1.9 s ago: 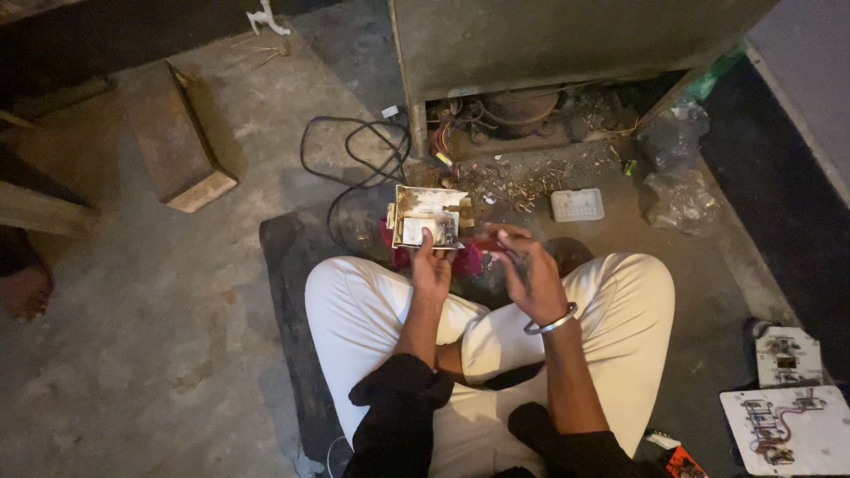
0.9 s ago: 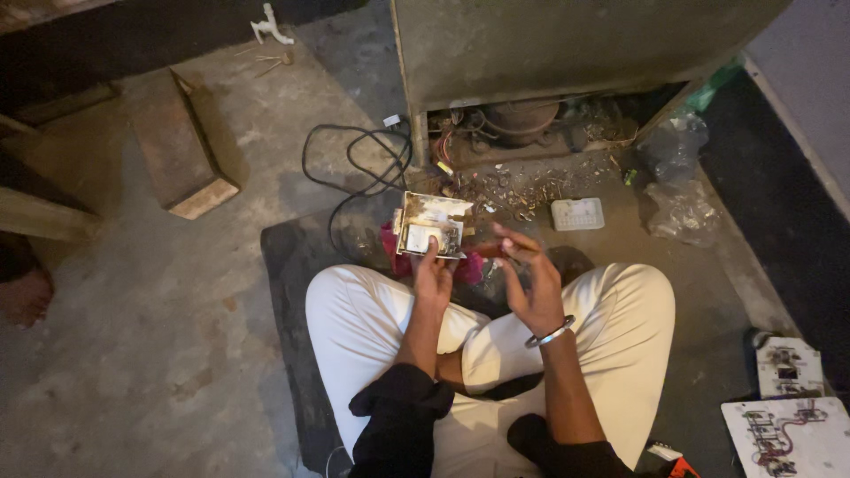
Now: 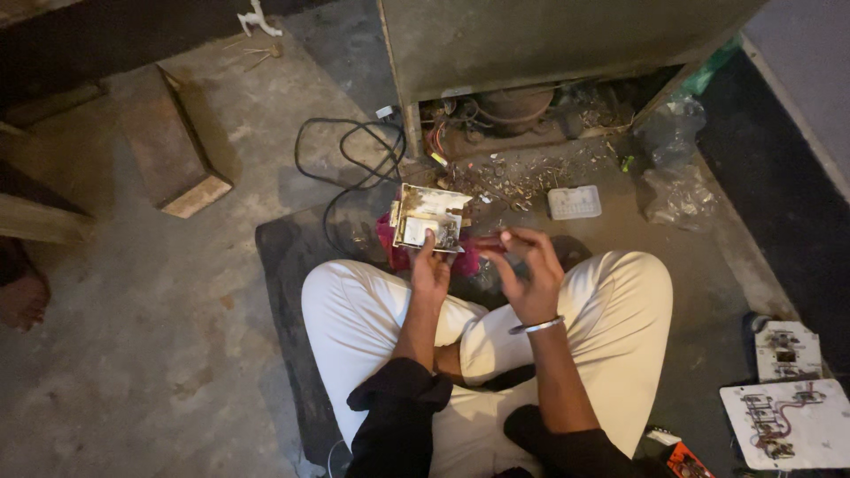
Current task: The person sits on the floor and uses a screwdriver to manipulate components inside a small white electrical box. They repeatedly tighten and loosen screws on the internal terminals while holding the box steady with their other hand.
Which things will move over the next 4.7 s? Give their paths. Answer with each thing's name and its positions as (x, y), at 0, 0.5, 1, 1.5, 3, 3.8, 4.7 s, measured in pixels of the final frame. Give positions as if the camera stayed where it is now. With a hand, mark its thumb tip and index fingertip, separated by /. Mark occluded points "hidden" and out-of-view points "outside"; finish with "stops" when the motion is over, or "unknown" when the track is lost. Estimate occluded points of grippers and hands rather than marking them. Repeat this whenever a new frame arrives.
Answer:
left hand: (430, 233)/(427, 222) (430, 234)/(426, 222) (427, 235)/(418, 224) (428, 236)/(419, 224) (424, 236)/(408, 226) stops

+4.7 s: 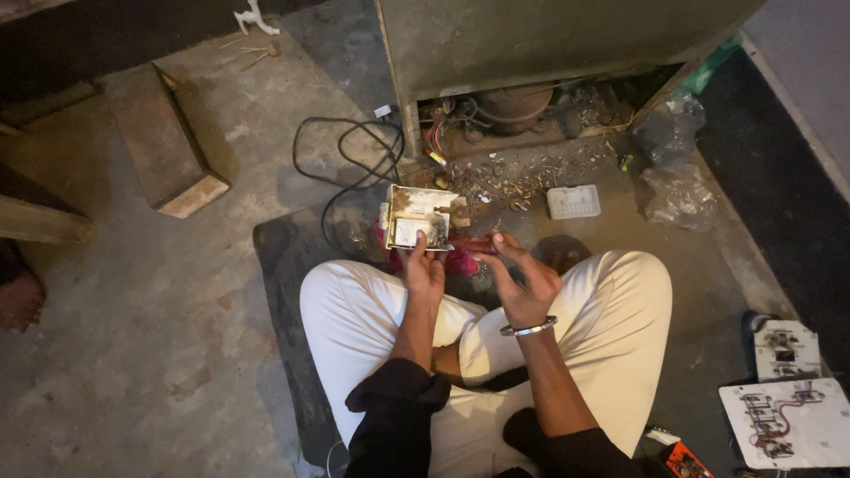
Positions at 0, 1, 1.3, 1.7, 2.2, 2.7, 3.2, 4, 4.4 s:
right hand: (485, 252)/(499, 235) (482, 250)/(502, 233) (480, 253)/(500, 237) (485, 250)/(498, 234) (479, 255)/(482, 240) (482, 251)/(489, 236) (479, 254)/(490, 238) (483, 251)/(494, 238) (481, 252)/(496, 242)

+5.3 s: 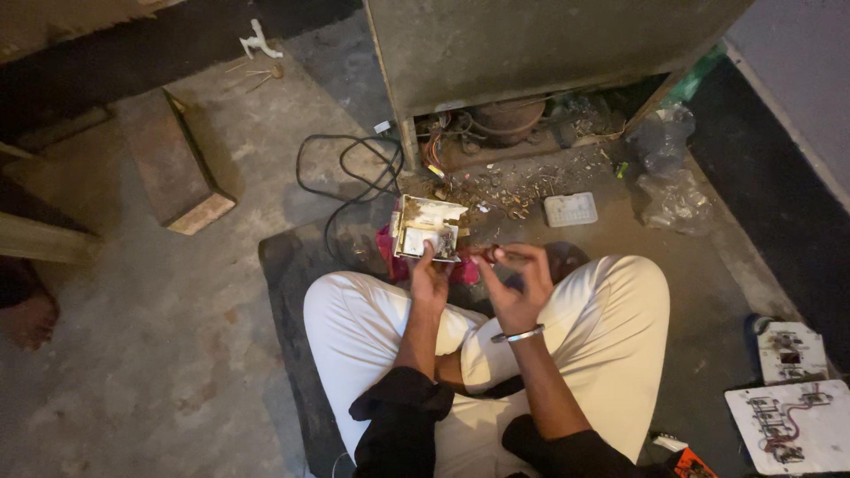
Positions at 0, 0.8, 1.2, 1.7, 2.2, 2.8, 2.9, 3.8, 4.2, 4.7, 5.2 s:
red-handled screwdriver: (479, 252) (477, 251) (478, 254) (476, 254) (477, 249) (480, 249) (482, 251) (483, 252) (489, 252) (496, 248) (524, 237)
right hand: (479, 258)/(502, 250) (481, 256)/(494, 249) (469, 271)/(492, 252) (469, 266)/(492, 245) (488, 257)/(494, 239) (494, 258)/(500, 239) (477, 264)/(503, 240) (482, 256)/(500, 238) (483, 261)/(509, 230) (502, 254)/(522, 231) (528, 245)/(557, 224)

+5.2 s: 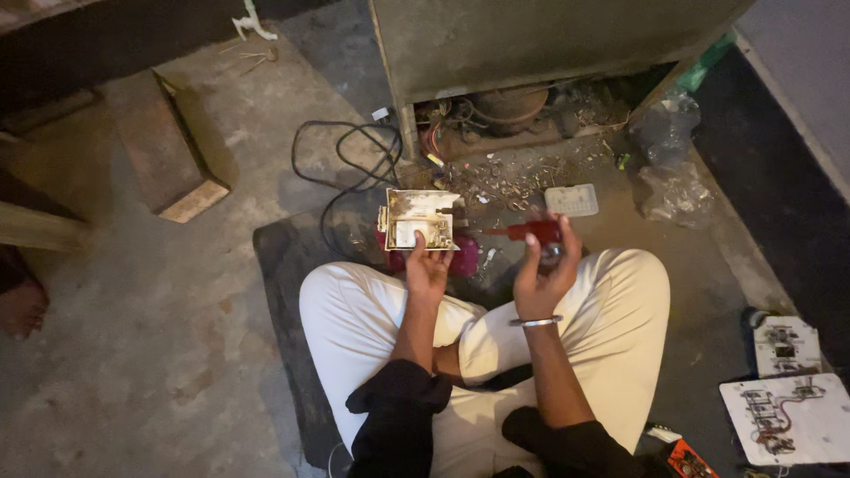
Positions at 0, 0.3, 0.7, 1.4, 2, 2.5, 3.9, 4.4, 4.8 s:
small white electrical box: (420, 220) (418, 220) (420, 221) (419, 222) (420, 221) (422, 222) (461, 217) (471, 223) (475, 222)
red-handled screwdriver: (529, 231) (531, 227) (518, 230) (518, 213) (521, 218) (521, 227) (545, 229) stops
left hand: (416, 234)/(427, 226) (415, 234)/(426, 227) (415, 235)/(428, 227) (416, 236)/(425, 228) (416, 235)/(426, 228) (417, 235)/(429, 228) (450, 236)/(450, 225) (462, 237)/(450, 221) (460, 239)/(449, 221)
right hand: (532, 239)/(562, 219) (531, 232)/(558, 217) (518, 236)/(540, 227) (526, 219)/(540, 206) (558, 228)/(547, 215) (550, 231)/(551, 230) (470, 256)/(468, 220) (473, 255)/(474, 218) (474, 255)/(476, 221)

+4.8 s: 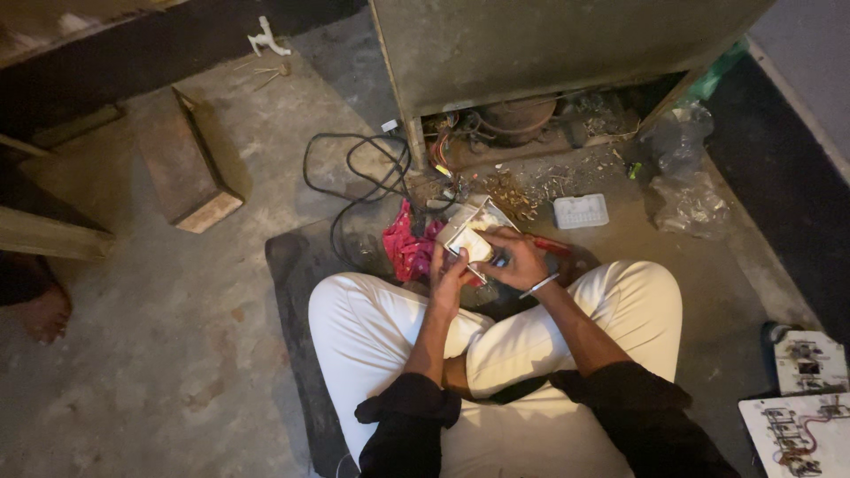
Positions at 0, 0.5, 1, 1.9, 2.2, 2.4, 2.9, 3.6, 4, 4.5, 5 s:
small white electrical box: (478, 235) (478, 237) (479, 238) (474, 243) (460, 246) (458, 249) (460, 249) (471, 248) (465, 241) (458, 245) (459, 245)
red and orange wires with connector: (440, 150) (440, 150) (440, 150) (440, 150) (440, 150) (440, 150) (440, 150) (462, 150) (447, 147) (437, 151) (431, 153)
left hand: (464, 251)/(453, 233) (462, 251)/(449, 234) (470, 255)/(455, 233) (467, 249)/(434, 241) (459, 239)/(456, 230) (446, 243)/(446, 236) (471, 249)/(466, 243) (483, 245)/(480, 242) (476, 239)/(465, 230) (464, 248)/(461, 229) (470, 251)/(460, 231)
right hand: (477, 268)/(479, 233) (476, 270)/(480, 233) (481, 266)/(481, 228) (492, 251)/(496, 229) (490, 245)/(488, 236) (492, 223)/(490, 214) (468, 200)/(477, 192) (475, 194)/(479, 195) (487, 198)/(480, 194) (484, 204)/(471, 201) (472, 214)/(465, 203)

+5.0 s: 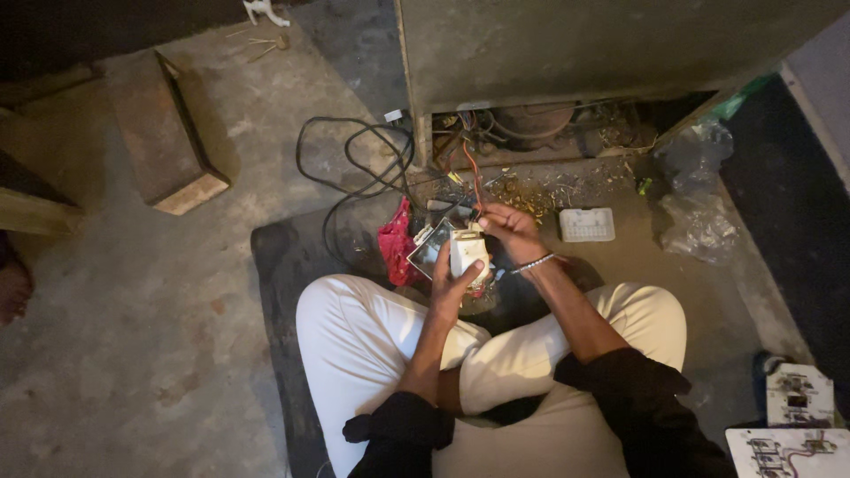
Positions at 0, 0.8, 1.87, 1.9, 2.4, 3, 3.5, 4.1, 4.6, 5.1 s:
red and orange wires with connector: (475, 179) (460, 179) stops
left hand: (480, 263)/(469, 240) (471, 257)/(457, 232) (482, 267)/(446, 226) stops

